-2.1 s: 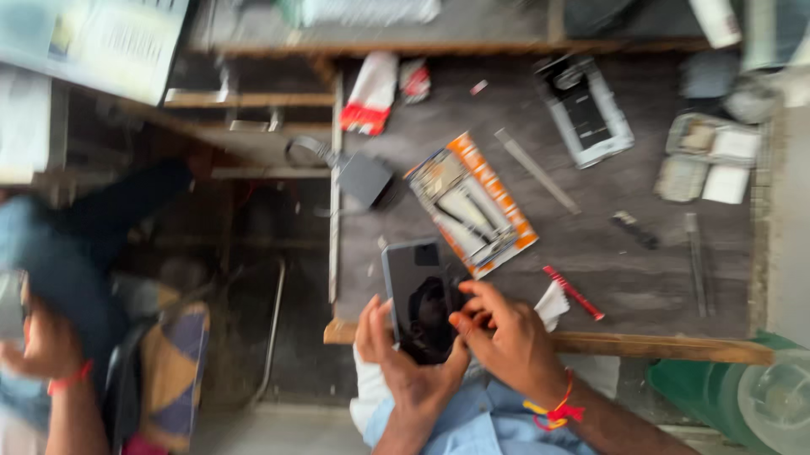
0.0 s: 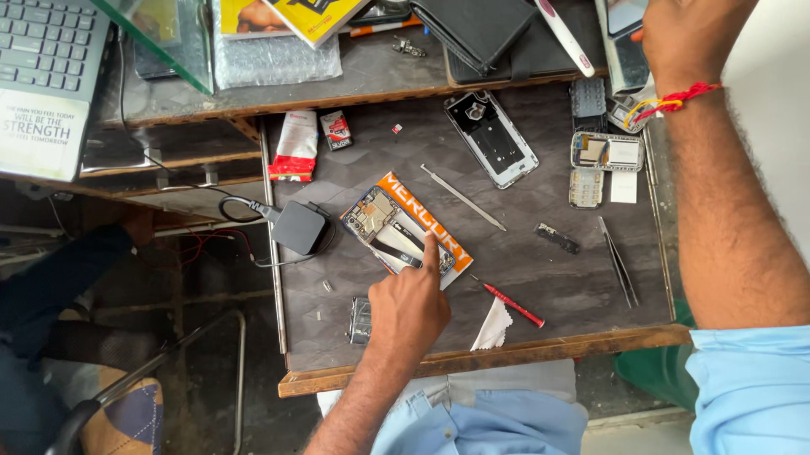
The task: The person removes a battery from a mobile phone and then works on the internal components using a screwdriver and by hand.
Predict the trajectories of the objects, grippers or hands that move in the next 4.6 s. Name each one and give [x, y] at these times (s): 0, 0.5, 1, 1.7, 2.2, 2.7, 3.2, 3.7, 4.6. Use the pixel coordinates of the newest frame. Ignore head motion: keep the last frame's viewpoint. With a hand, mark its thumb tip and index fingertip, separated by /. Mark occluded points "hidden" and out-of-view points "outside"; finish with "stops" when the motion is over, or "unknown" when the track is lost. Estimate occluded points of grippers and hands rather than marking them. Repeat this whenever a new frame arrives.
opened blue phone with exposed circuit board: [395, 234] [393, 235] [399, 235] [387, 235] [396, 233] [397, 233] [396, 232] [392, 227] [381, 219]
orange and white Mercury packet: [409, 230] [407, 232] [411, 231] [394, 231] [400, 226] [398, 223] [396, 224] [391, 218] [377, 207]
left hand: [428, 295]/[424, 232] [428, 294]/[422, 234] [432, 288]/[427, 234] [376, 297]/[373, 277] [371, 182]/[375, 166] [367, 195]/[379, 168] [369, 193]/[377, 168] [362, 191]/[373, 164] [353, 185]/[361, 164]

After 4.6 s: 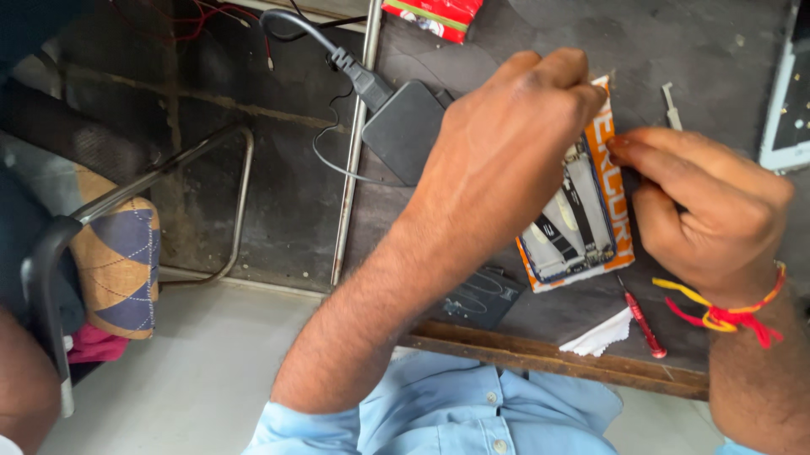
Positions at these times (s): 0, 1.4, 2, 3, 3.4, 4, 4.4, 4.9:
black phone battery: [481, 297] [466, 293] [481, 296] [671, 318] [730, 269] [721, 209] [700, 201] [599, 169]
orange and white Mercury packet: [573, 192] [557, 184] stops
left hand: [550, 126]/[590, 95] [539, 188]/[592, 190] [547, 169]/[575, 176] [542, 218]/[593, 214] [564, 296]/[588, 286] [552, 221]/[578, 192] [546, 210]/[564, 198] [582, 308]/[609, 284]
right hand: [661, 164]/[629, 141] [472, 336]/[504, 302] [487, 323]/[501, 287] [750, 356]/[652, 293] [757, 289]/[740, 264] [743, 214]/[744, 192] [719, 221]/[732, 189] [625, 197]/[628, 168]

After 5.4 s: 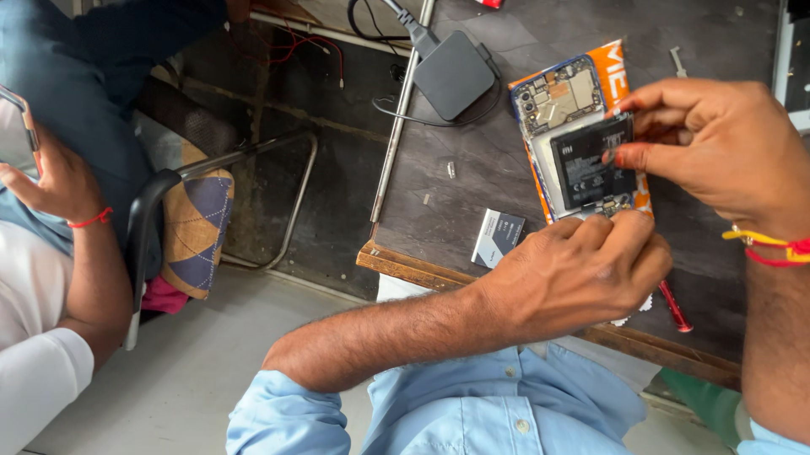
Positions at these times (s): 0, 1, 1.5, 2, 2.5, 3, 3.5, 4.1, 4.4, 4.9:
black phone battery: [595, 162] [571, 172] [576, 177] [576, 181] [580, 164] [585, 167] [580, 165] [581, 163] [581, 161] [575, 157]
opened blue phone with exposed circuit board: [573, 142] [567, 147] [571, 154] [571, 159] [572, 147] [577, 144] [573, 142] [574, 140] [574, 139] [570, 134]
left hand: [624, 267]/[628, 249] [536, 178]/[525, 159] [564, 197]/[528, 178] [564, 200]/[539, 189] [563, 203]/[553, 178] [560, 201]/[564, 178] [562, 198]/[563, 157] stops
right hand: [617, 154]/[609, 112] [607, 156]/[604, 121] [610, 172]/[622, 148] [609, 172]/[624, 153] [630, 167]/[626, 147] [616, 175]/[613, 154] [612, 175]/[605, 144] [629, 171]/[595, 123] [633, 161]/[597, 116] [622, 146]/[590, 107]

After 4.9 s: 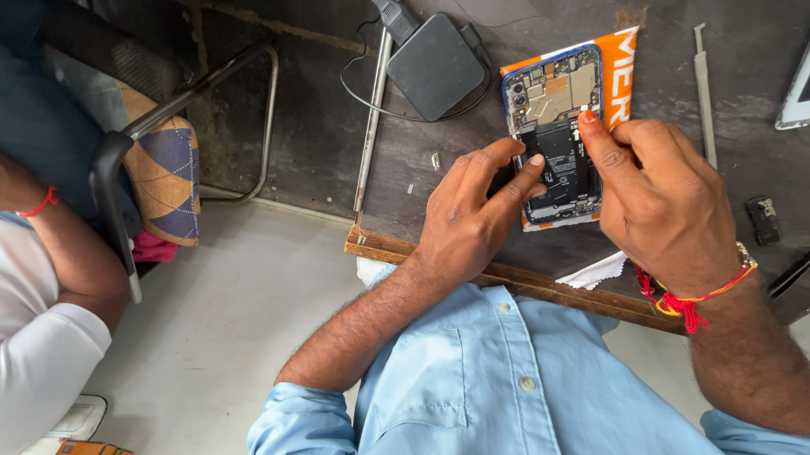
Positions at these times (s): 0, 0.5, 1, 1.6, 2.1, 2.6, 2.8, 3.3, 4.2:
right hand: [610, 155]/[580, 115] [610, 146]/[580, 116] [612, 145]/[576, 107] [600, 145]/[573, 109] [608, 153]/[579, 116] [599, 155]/[557, 121] [601, 156]/[557, 121] [598, 162]/[561, 123] [602, 162]/[573, 130]

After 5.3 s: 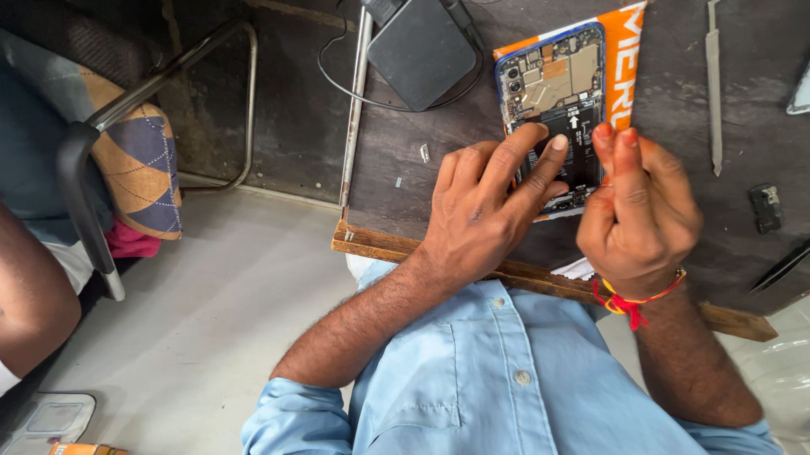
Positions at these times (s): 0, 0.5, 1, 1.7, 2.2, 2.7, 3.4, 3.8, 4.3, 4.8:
black phone battery: [564, 149] [561, 146] [560, 154] [562, 151] [553, 144] [549, 136] stops
left hand: [561, 192]/[565, 140] [522, 189]/[509, 163] [531, 191]/[513, 180] [568, 200]/[574, 150] [573, 184]/[574, 126] [572, 177]/[574, 123] [566, 172]/[573, 130] [576, 176]/[577, 120] [564, 176]/[582, 124] [563, 177]/[574, 132]
right hand: [626, 169]/[631, 117] [608, 165]/[627, 142] [602, 166]/[614, 153] [605, 147]/[592, 126] [598, 132]/[570, 108] [595, 130]/[562, 105] [590, 146]/[561, 97] [618, 136]/[585, 95] [604, 132]/[568, 98] [606, 134]/[569, 99]

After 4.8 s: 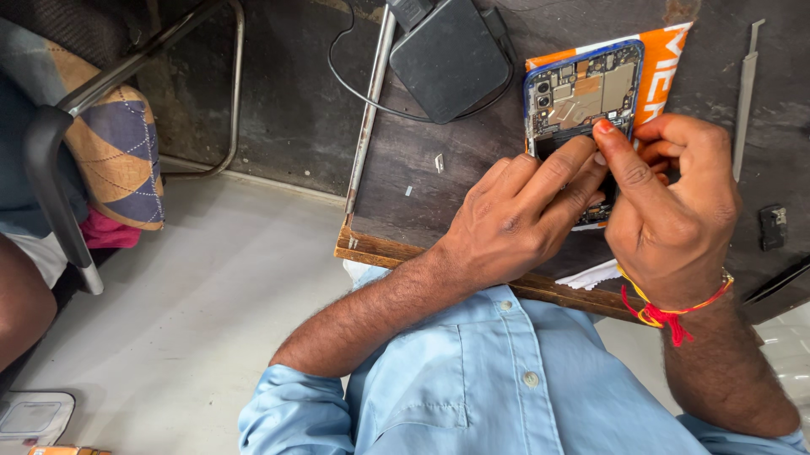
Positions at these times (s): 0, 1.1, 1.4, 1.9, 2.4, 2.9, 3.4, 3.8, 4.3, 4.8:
opened blue phone with exposed circuit board: [580, 131] [580, 132] [579, 132] [581, 133] [576, 135] [577, 133] [578, 132] [575, 144] stops
left hand: [585, 202]/[602, 159] [576, 191]/[600, 147] [587, 195]/[607, 144] [594, 194]/[609, 149] [591, 193]/[606, 146] [630, 203]/[631, 184] [581, 200]/[604, 155] [594, 200]/[603, 151] [592, 200]/[604, 151] [593, 200]/[607, 159]
right hand: [632, 160]/[599, 126] [629, 153]/[599, 126] [637, 153]/[608, 125] [643, 156]/[614, 130] [627, 154]/[594, 123] [497, 148]/[451, 117] [625, 173]/[599, 113] [652, 169]/[618, 129] [633, 168]/[603, 125] [625, 175]/[593, 130]

